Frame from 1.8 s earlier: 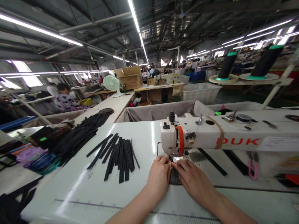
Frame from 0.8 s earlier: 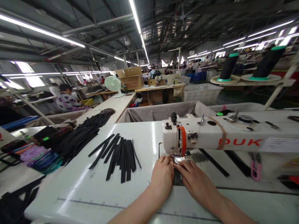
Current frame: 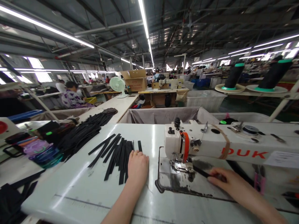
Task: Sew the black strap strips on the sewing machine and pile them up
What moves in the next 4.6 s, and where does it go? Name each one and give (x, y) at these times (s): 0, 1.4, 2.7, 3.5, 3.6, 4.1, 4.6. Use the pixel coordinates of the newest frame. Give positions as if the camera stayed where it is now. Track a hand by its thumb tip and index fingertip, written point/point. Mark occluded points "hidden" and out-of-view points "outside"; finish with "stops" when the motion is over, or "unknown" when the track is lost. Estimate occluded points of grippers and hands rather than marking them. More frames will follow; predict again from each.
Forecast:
black strap strip: (206, 174) (174, 184) (175, 184) (173, 169) (173, 167) (173, 165) (173, 165)
left hand: (152, 155)/(152, 162) (170, 174)/(175, 170) (172, 172)/(175, 172) (171, 172)/(175, 173) (171, 173)/(176, 172) stops
right hand: (209, 177)/(212, 181) (183, 193)/(171, 184) (185, 196)/(171, 186) (184, 185)/(175, 182) (184, 183)/(175, 178) (184, 178)/(174, 172) (184, 179)/(174, 171)

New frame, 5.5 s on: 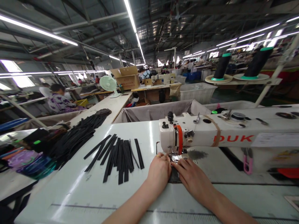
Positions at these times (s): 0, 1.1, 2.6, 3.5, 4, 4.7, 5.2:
black strap strip: (170, 158) (148, 142) (174, 187) (171, 169) (170, 161) (169, 159) (170, 158)
left hand: (169, 162)/(173, 167) (149, 144)/(150, 144) (172, 166)/(174, 174) (169, 164)/(173, 170) (170, 167)/(172, 172) (169, 165)/(171, 170) (170, 164)/(171, 171)
right hand: (181, 170)/(172, 165) (181, 172)/(173, 167) (180, 179)/(170, 175) (182, 180)/(173, 180) (182, 173)/(172, 170) (181, 172)/(171, 167) (181, 172)/(171, 167)

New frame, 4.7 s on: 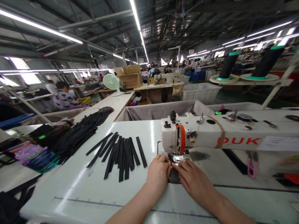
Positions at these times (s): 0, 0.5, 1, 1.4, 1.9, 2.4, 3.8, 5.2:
black strap strip: (171, 159) (171, 158) (170, 160) (143, 149) (142, 153) stops
black strap strip: hidden hidden hidden (225, 153) (202, 184) (178, 197) (174, 179) (172, 161)
left hand: (170, 165)/(172, 170) (171, 164)/(172, 171) (176, 168)/(172, 156) (152, 156)/(149, 154) (185, 178)/(182, 177) (169, 168)/(170, 160) (170, 165)/(174, 166) (171, 165)/(174, 165)
right hand: (182, 173)/(172, 167) (182, 172)/(172, 167) (200, 157)/(198, 155) (215, 156)/(217, 157) (201, 187)/(203, 192) (183, 186)/(170, 180) (185, 185)/(170, 176) (182, 173)/(171, 168)

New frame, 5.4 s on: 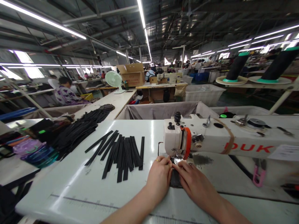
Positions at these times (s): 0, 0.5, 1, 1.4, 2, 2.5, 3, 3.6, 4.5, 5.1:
black strap strip: (173, 162) (172, 160) (172, 161) (169, 162) (154, 145) (177, 199) (175, 198) (176, 197) (175, 177) (172, 164)
left hand: (171, 167)/(176, 169) (173, 166)/(175, 169) (171, 164)/(174, 170) (166, 157)/(171, 158) (156, 145)/(155, 146) (171, 169)/(171, 168) (172, 168)/(174, 174) (172, 166)/(174, 175) (170, 168)/(175, 173) (170, 170)/(175, 176)
right hand: (183, 174)/(172, 165) (184, 175)/(172, 167) (183, 175)/(172, 168) (183, 176)/(173, 169) (181, 177)/(174, 176) (184, 189)/(171, 181) (184, 186)/(171, 178) (183, 182)/(171, 176) (181, 190)/(176, 188) (181, 180)/(174, 172)

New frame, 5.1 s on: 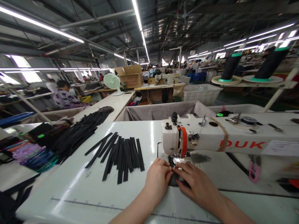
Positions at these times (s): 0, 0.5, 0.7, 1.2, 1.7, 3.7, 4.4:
black strap strip: (171, 163) (171, 161) (171, 161) (172, 162) (170, 162) (151, 149) (129, 148)
pink thread snips: (254, 169) (254, 169) (254, 169) (254, 169) (254, 169) hidden (225, 178)
pile of black strap strips: (117, 155) (117, 155) (117, 155) (117, 155) (117, 155) (117, 155) (111, 156)
left hand: (170, 170)/(174, 175) (169, 170)/(174, 174) (169, 169)/(173, 174) (170, 169)/(173, 175) (172, 166)/(169, 158) (150, 162)/(153, 154) (131, 159)/(133, 157)
right hand: (180, 179)/(173, 171) (179, 177)/(173, 171) (179, 177)/(173, 171) (178, 177)/(173, 172) (224, 158)/(222, 160) unknown

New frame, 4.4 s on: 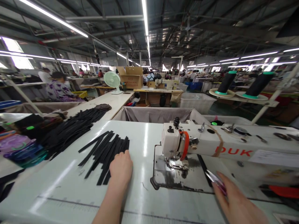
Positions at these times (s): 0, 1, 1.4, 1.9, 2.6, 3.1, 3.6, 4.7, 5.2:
black strap strip: (127, 148) (124, 158) stops
black strap strip: (205, 170) (176, 202) (169, 196) (170, 197) (172, 198) (172, 185) (169, 170) (169, 163) (160, 157)
pink thread snips: (217, 182) (235, 189) stops
left hand: (129, 159)/(130, 158) (176, 178)/(173, 179) (162, 171)/(168, 159) (161, 171)/(165, 164) (162, 169)/(165, 162) (163, 167)/(169, 162) (163, 168)/(168, 163) (170, 169)/(173, 170) (157, 157)/(160, 158)
right hand: (215, 186)/(212, 177) (183, 206)/(170, 197) (177, 189)/(166, 181) (179, 187)/(166, 177) (179, 184)/(167, 176) (178, 183)/(169, 181) (178, 181)/(169, 177) (178, 177)/(170, 174) (178, 179)/(169, 173)

